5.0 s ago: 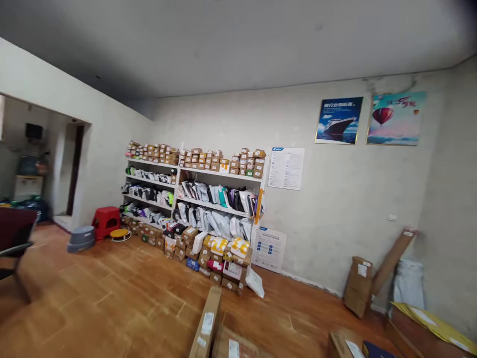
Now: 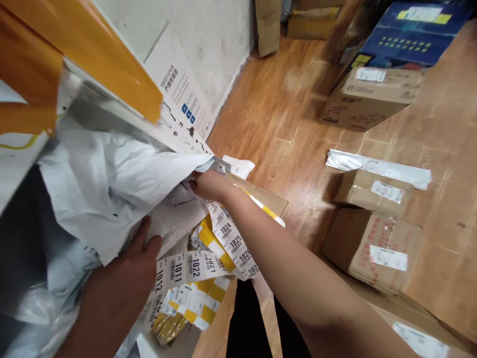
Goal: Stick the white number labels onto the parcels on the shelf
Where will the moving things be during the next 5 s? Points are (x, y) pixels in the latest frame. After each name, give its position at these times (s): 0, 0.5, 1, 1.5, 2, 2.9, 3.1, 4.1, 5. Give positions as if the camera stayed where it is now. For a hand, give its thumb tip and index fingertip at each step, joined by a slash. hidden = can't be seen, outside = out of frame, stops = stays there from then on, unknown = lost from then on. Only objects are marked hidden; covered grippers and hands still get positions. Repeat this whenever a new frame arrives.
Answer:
strip of white number labels: (212, 257) (197, 258) (172, 260) (179, 262) (186, 264) (209, 293) (201, 271) (205, 261) (184, 286)
white plastic mailer: (123, 184) (90, 189) hidden hidden hidden hidden hidden hidden hidden

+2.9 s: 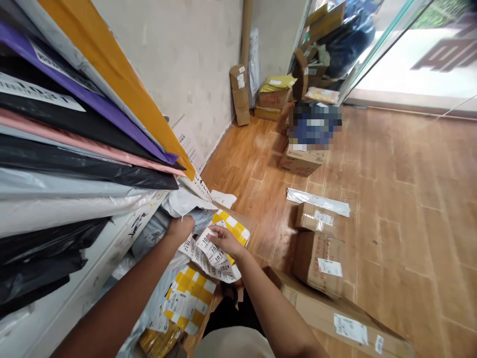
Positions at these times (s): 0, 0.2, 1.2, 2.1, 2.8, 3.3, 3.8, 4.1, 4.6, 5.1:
strip of white number labels: (211, 254) (203, 255) (204, 256) (199, 252) (199, 257) (199, 257) (198, 258) (199, 246) (198, 247) (201, 248)
left hand: (195, 226)/(191, 226) (185, 233)/(185, 232) (184, 224)/(182, 224) unknown
right hand: (206, 238)/(206, 235) (205, 223)/(205, 231) (194, 227)/(196, 236) (189, 238)/(198, 238) (188, 246)/(197, 244) (189, 244)/(199, 242) (189, 244)/(200, 242) (193, 225)/(197, 227) (188, 214)/(190, 219) (194, 219)/(196, 228)

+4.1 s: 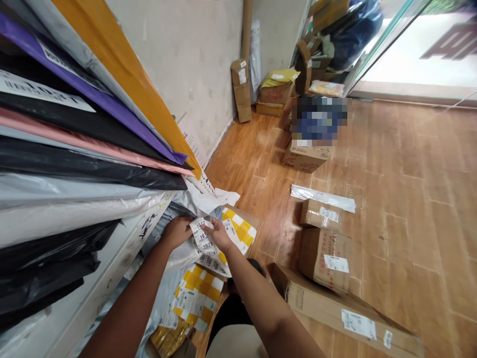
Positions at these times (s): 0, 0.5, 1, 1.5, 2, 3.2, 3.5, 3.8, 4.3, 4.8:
strip of white number labels: (206, 246) (204, 246) (208, 247) (217, 248) (206, 245) (216, 242) (206, 236) (184, 238) stops
left hand: (193, 225)/(193, 225) (192, 218)/(186, 220) (188, 221)/(185, 222) (192, 219)/(191, 217) (190, 215)/(188, 215) (181, 237)/(190, 239) (169, 252)/(188, 240) (161, 259)/(183, 244) (157, 265)/(179, 251) (159, 265)/(177, 252)
right hand: (200, 224)/(204, 226) (193, 214)/(196, 218) (200, 218)/(202, 227) (213, 236)/(215, 231) (191, 214)/(195, 220) (208, 232)/(219, 230) (200, 224)/(208, 224) (191, 229)/(199, 229) (187, 233)/(195, 231) (188, 233)/(196, 231)

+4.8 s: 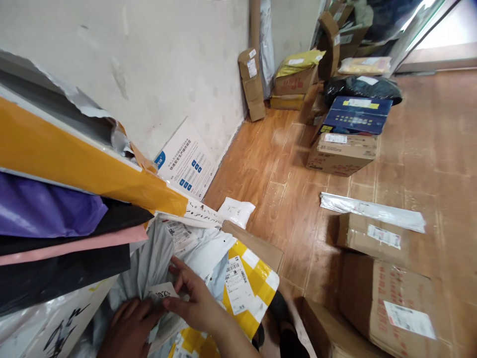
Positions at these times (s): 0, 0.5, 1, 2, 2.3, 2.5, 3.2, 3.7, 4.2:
strip of white number labels: (164, 300) (180, 294) (185, 308) (177, 327) (203, 270) (210, 271) (226, 295) (228, 314) outside
left hand: (132, 337)/(164, 308) (140, 337)/(170, 311) (142, 325)/(159, 316) (127, 316)/(132, 301) (156, 293)/(166, 270) (167, 272)/(169, 247) (168, 278)/(160, 265) (150, 277)/(156, 262) outside/(202, 339)
right hand: (160, 310)/(179, 297) (176, 284)/(177, 283) (184, 272)/(177, 279) (178, 303)/(178, 303) (200, 219)/(200, 223) (201, 210)/(200, 210) (223, 231)/(221, 236) (228, 248)/(226, 247) outside

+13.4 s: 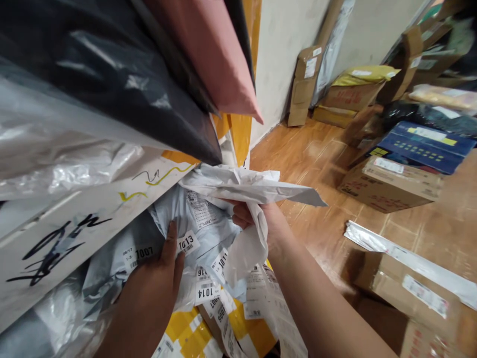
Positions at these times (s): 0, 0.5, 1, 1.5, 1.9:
strip of white number labels: (248, 247) (274, 275) (298, 301) (305, 310) (303, 315)
white plastic mailer: (242, 186) (236, 190) (230, 195) (222, 200) (221, 204)
left hand: (186, 260)/(172, 232) (179, 244)/(179, 217) unknown

